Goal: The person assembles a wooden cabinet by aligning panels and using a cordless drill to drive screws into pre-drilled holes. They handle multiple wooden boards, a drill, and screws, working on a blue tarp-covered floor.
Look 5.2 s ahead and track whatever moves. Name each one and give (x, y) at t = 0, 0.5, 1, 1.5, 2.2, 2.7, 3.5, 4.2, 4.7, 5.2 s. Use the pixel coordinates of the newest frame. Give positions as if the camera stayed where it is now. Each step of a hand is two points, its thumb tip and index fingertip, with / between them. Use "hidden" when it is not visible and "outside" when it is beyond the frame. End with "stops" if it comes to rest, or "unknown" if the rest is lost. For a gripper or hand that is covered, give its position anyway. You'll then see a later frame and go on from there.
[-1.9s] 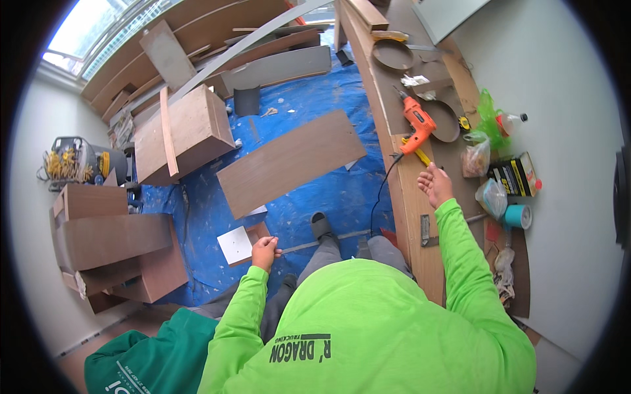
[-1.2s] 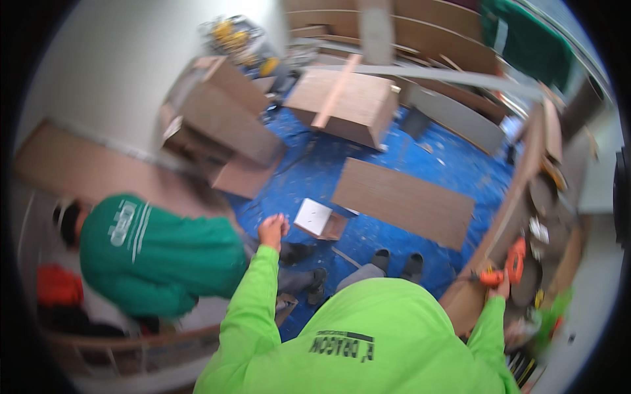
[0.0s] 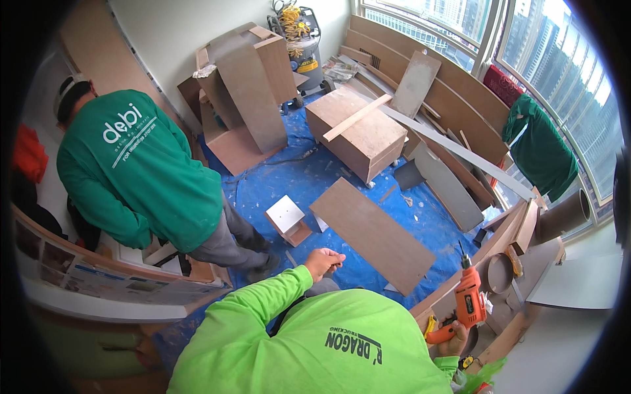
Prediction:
orange electric drill: (468, 298) (442, 265) (400, 262) (365, 232) (330, 186) (347, 195) (351, 193) (351, 185) (351, 180) (360, 184)
small dark screw: (337, 265) hidden hidden hidden (314, 189) (332, 198) (334, 200) (332, 192) stops
left hand: (342, 256)/(339, 260) (334, 273)/(333, 275) (330, 237)/(333, 241) (321, 210)/(325, 212) (317, 188)/(319, 190) (334, 199)/(336, 199) (338, 199)/(339, 199) (333, 192)/(336, 193) (293, 100)/(290, 99) (315, 141)/(315, 143)
right hand: (455, 324)/(459, 311) (452, 295)/(447, 268) (406, 295)/(406, 262) (375, 262)/(379, 231) (337, 205)/(346, 188) (352, 209)/(359, 194) (354, 205)/(363, 192) (357, 199)/(365, 191) (358, 201)/(366, 191) (367, 207)/(373, 196)

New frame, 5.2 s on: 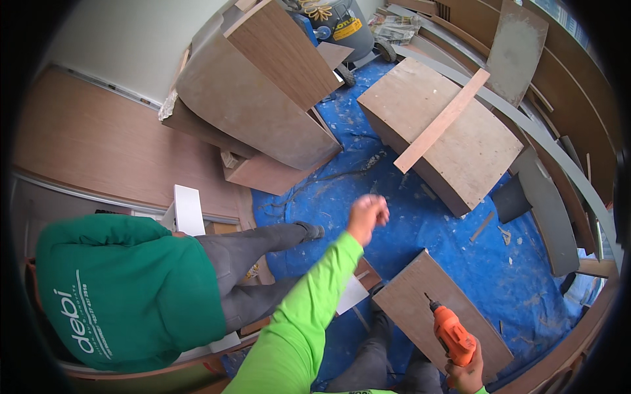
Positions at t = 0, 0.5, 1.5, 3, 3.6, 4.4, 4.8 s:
orange electric drill: (454, 336) (448, 339) (441, 336) (432, 326) (402, 334) (403, 329) (445, 301)
small dark screw: (404, 279) (401, 279) (409, 290) (408, 292) (387, 301) (396, 294) (431, 262)
left hand: (383, 200)/(384, 204) (406, 280)/(409, 283) (412, 291)/(415, 292) (409, 295)/(415, 297) (388, 304)/(393, 306) (399, 297)/(402, 298) (432, 264)/(437, 267)
right hand: (452, 364)/(468, 334) (445, 369)/(462, 339) (433, 364)/(454, 336) (423, 354)/(444, 327) (400, 363)/(413, 327) (402, 356)/(415, 320) (439, 332)/(456, 298)

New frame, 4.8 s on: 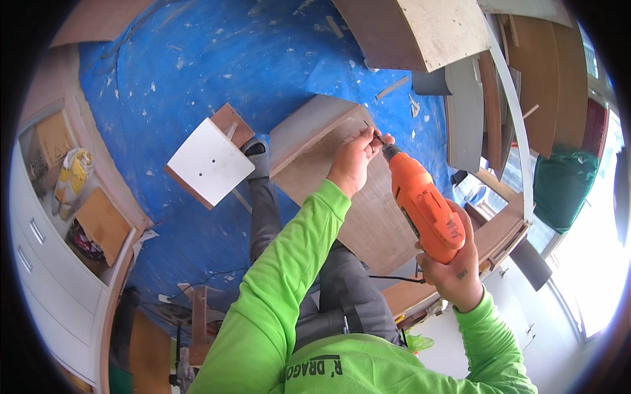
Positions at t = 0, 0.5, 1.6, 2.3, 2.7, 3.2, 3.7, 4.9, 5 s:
orange electric drill: (425, 206) (427, 201) (441, 182) (442, 179) (443, 179) (444, 175) stops
small dark screw: (367, 124) (362, 123) hidden hidden (322, 123) stops
left hand: (369, 128)/(378, 134) (365, 128)/(372, 133) (365, 122)/(371, 128) (349, 138)/(349, 135) (340, 132)/(332, 117) (342, 131)/(332, 123) stops
right hand: (424, 259)/(443, 206) (430, 251)/(444, 197) (449, 228)/(454, 181) (448, 225)/(457, 173) (451, 224)/(459, 171) (454, 219)/(461, 167) (454, 220)/(460, 168) (447, 206)/(452, 171) (447, 206)/(452, 170)

